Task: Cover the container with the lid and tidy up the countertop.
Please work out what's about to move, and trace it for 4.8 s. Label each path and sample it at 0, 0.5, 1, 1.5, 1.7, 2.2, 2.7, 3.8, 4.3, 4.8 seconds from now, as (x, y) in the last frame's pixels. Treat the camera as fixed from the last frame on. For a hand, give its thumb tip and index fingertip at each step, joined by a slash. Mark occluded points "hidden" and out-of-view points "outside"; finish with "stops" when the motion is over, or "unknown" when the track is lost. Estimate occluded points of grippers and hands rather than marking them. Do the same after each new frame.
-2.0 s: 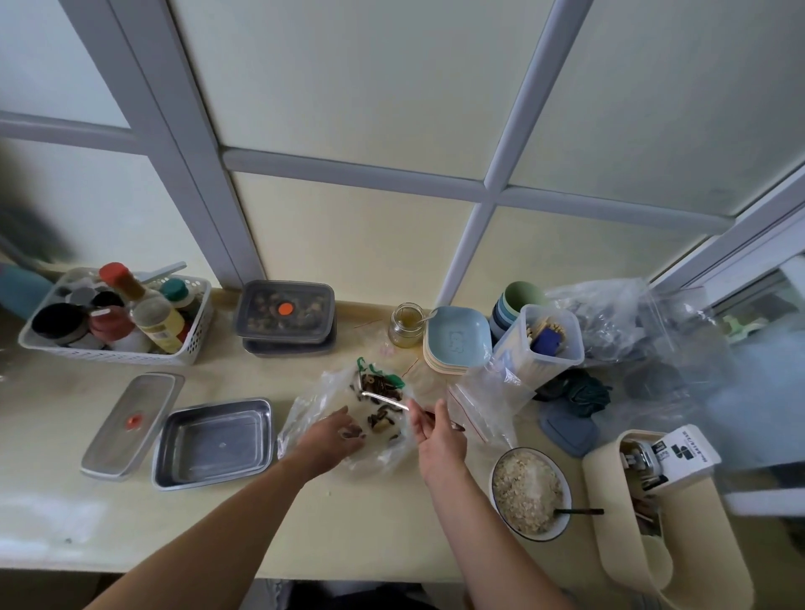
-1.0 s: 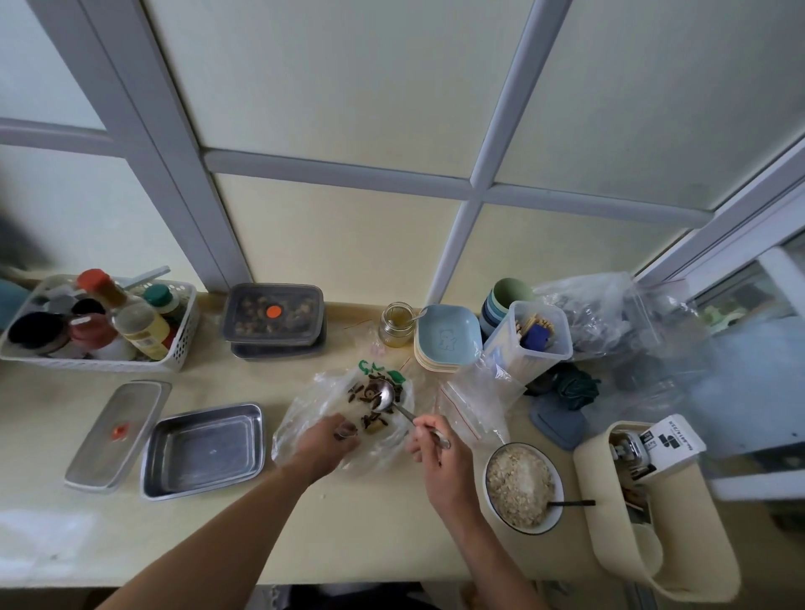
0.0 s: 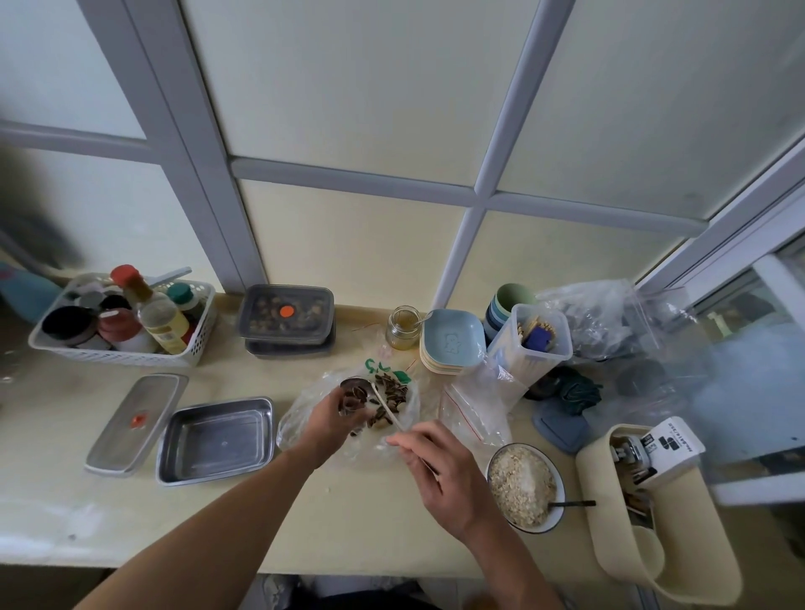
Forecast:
long metal spoon: (389, 413) (410, 397) (389, 426) (426, 423) (432, 414) (417, 412) (395, 408) (396, 404) (410, 422) (399, 426)
small clear zip bag: (353, 404) (351, 411) (349, 434) (343, 433) (343, 433) (347, 432) (352, 415) (350, 404) (348, 423) (373, 447)
left hand: (373, 414)/(364, 396) (365, 420)/(361, 410) (361, 445)/(355, 439) (360, 445)/(345, 444) (360, 446)/(345, 445) (361, 444)/(347, 440) (365, 430)/(359, 422) (360, 414)/(357, 403) (362, 433)/(359, 421) (388, 459)/(384, 446)
right hand: (406, 445)/(391, 434) (435, 418)/(423, 416) (434, 414)/(415, 430) (477, 414)/(460, 422) (484, 411)/(469, 418) (434, 424)/(424, 424) (422, 417)/(408, 421) (411, 434)/(395, 429) (443, 418)/(427, 421) (421, 452)/(417, 457)

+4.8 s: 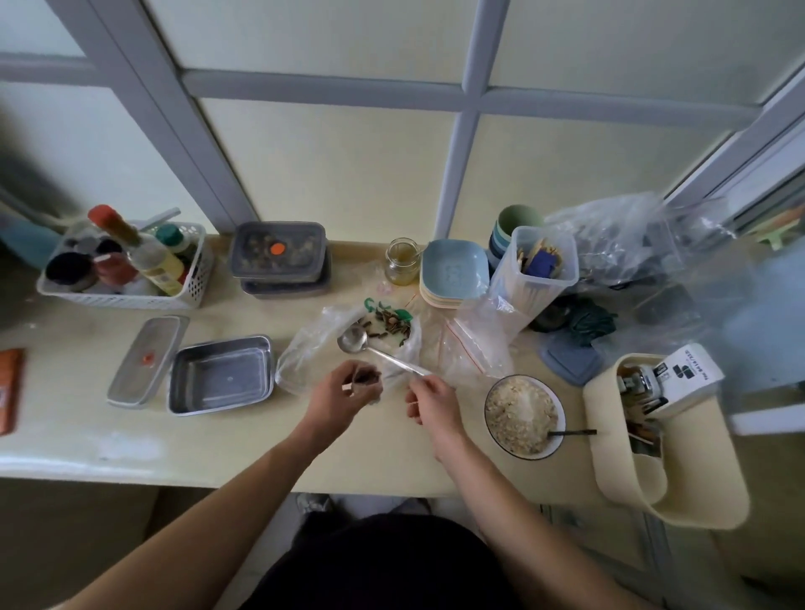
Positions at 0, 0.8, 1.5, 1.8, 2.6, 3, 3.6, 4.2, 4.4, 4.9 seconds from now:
long metal spoon: (391, 360) (393, 358) (393, 356) (380, 346) (414, 330) (392, 319) (308, 317) (261, 319) (251, 320) (347, 345)
small clear zip bag: (364, 380) (384, 389) (339, 380) (327, 367) (338, 359) (340, 357) (340, 348) (336, 347) (338, 348) (331, 346)
left hand: (379, 391)/(375, 379) (403, 420)/(384, 379) (355, 392)/(351, 379) (340, 380)/(339, 367) (345, 376)/(344, 367) (347, 373)/(346, 363) (353, 361)/(350, 348) (352, 359)/(346, 340) (351, 358)/(346, 342) (343, 355)/(338, 338)
right hand: (414, 384)/(409, 389) (399, 395)/(396, 394) (430, 382)/(433, 379) (415, 353)/(413, 350) (472, 346)/(461, 348) (446, 343)/(434, 333) (392, 360)/(385, 348) (369, 381)/(356, 369) (365, 383)/(352, 371) (440, 369)/(435, 367)

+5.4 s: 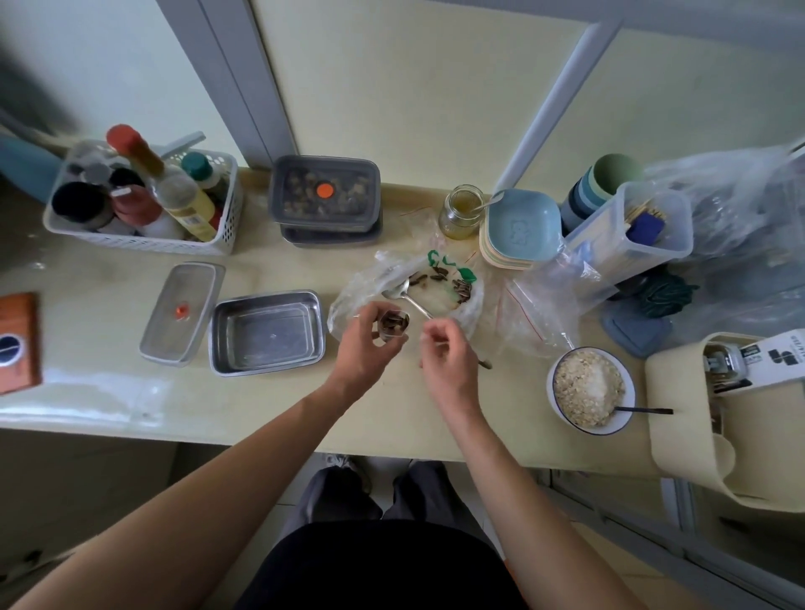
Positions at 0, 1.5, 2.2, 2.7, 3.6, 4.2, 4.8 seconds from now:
small clear zip bag: (391, 326) (406, 330) (407, 322) (398, 322) (420, 323) (423, 313) (424, 330)
left hand: (403, 339)/(397, 317) (398, 326)/(396, 319) (412, 305)/(420, 302) (413, 305)/(412, 314) (432, 330)/(433, 315) (431, 342)/(439, 292) (435, 322)/(436, 310)
right hand: (426, 335)/(422, 330) (420, 311)/(420, 313) (432, 301)/(429, 305) (441, 379)/(436, 381) (465, 349)/(463, 344) (448, 316)/(445, 313) (445, 316)/(444, 319)

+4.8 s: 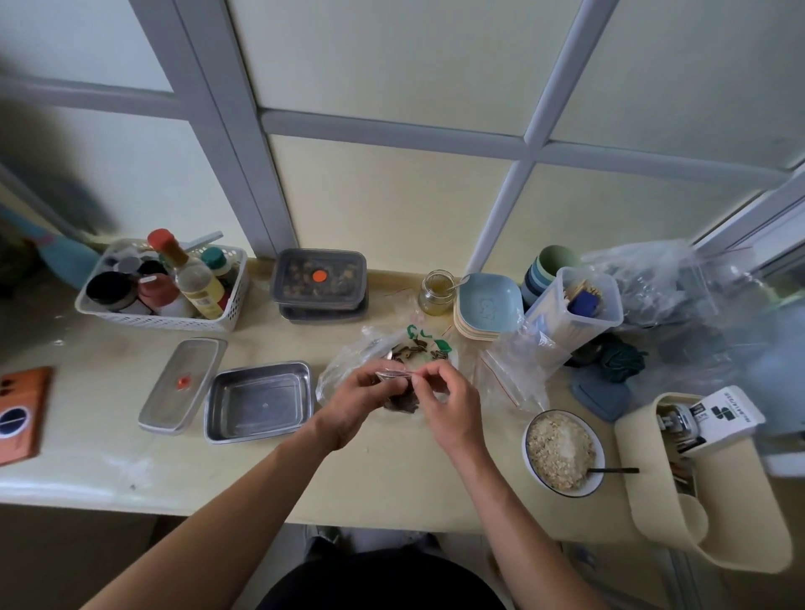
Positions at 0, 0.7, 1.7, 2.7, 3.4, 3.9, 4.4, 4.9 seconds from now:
left hand: (408, 383)/(411, 374) (409, 380)/(417, 385) (399, 375)/(405, 379) (403, 369)/(404, 377) (404, 369)/(406, 379) (406, 373)/(407, 381) (404, 370)/(405, 378) (401, 366)/(401, 373)

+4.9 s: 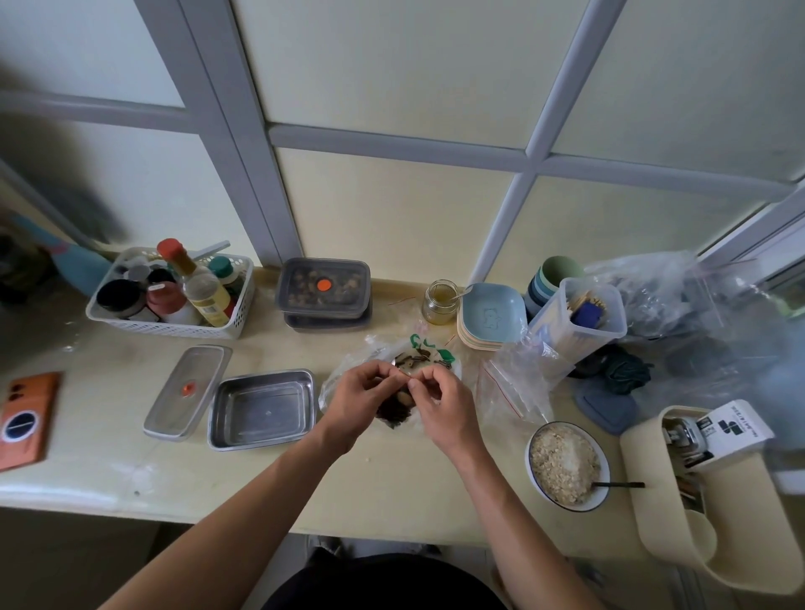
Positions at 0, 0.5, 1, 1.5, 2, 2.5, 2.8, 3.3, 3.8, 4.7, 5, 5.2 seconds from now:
small clear zip bag: (396, 401) (404, 404) (412, 410) (373, 422) (289, 414) (285, 400) (298, 397) (294, 388) (293, 397) stops
small clear zip bag: hidden hidden hidden hidden hidden hidden hidden hidden hidden (462, 380) (453, 395) (455, 406)
left hand: (402, 375)/(402, 382) (415, 383)/(412, 390) (419, 388)/(417, 397) (388, 433)/(365, 394) (282, 399)/(286, 398) (285, 407)/(270, 392) (294, 402)/(286, 390) (292, 398)/(289, 388) (407, 432)/(424, 427) (443, 378)/(444, 380) (443, 393)/(442, 396) (436, 398)/(436, 404)
right hand: (412, 381)/(415, 386) (420, 388)/(423, 393) (425, 389)/(433, 397) (394, 401)/(385, 402) (284, 429)/(287, 393) (295, 402)/(294, 387) (307, 411)/(311, 398) (371, 381)/(366, 373) (486, 399)/(488, 398) (472, 377)/(475, 375) (466, 401)/(466, 399) (470, 411)/(467, 405)

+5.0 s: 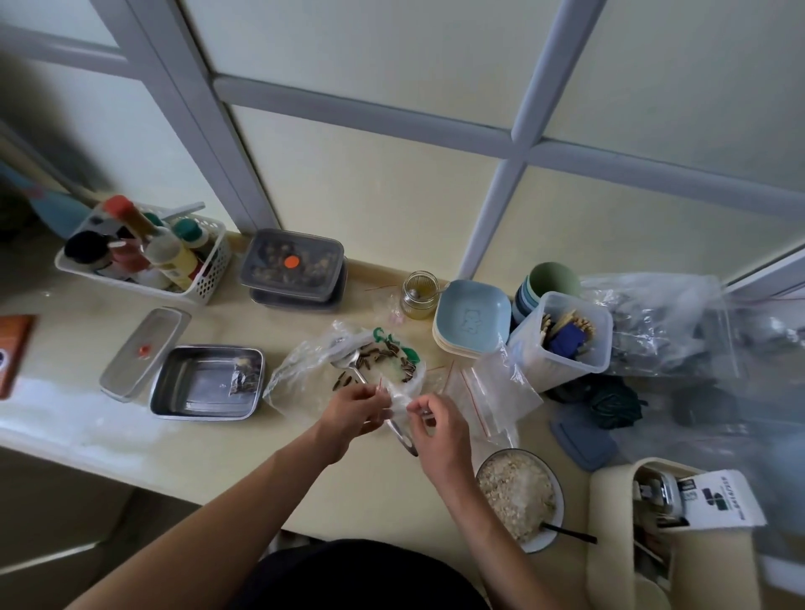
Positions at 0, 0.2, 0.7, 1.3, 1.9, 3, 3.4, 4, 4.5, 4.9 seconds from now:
long metal spoon: (390, 423) (390, 423) (390, 423) (390, 423) (390, 423) (390, 423) (390, 423) (390, 423) (390, 423) (360, 407)
small clear zip bag: (400, 404) (400, 416) (373, 435) (365, 438) (359, 430) (359, 437) (356, 446) (351, 446) (341, 426) (304, 386)
left hand: (390, 399)/(389, 402) (379, 404)/(376, 411) (376, 437)/(370, 434) (370, 434)/(362, 441) (360, 443)/(356, 428) (364, 443)/(366, 416) (375, 467)/(370, 418) (364, 461)/(356, 439) (339, 438)/(335, 436) (306, 395)/(312, 387)
right hand: (413, 412)/(412, 411) (419, 423)/(416, 416) (373, 423)/(369, 428) (372, 421)/(364, 426) (363, 422)/(366, 427) (375, 433)/(366, 438) (367, 441)/(354, 446) (371, 442)/(351, 442) (401, 426)/(404, 426) (402, 452)/(410, 437)

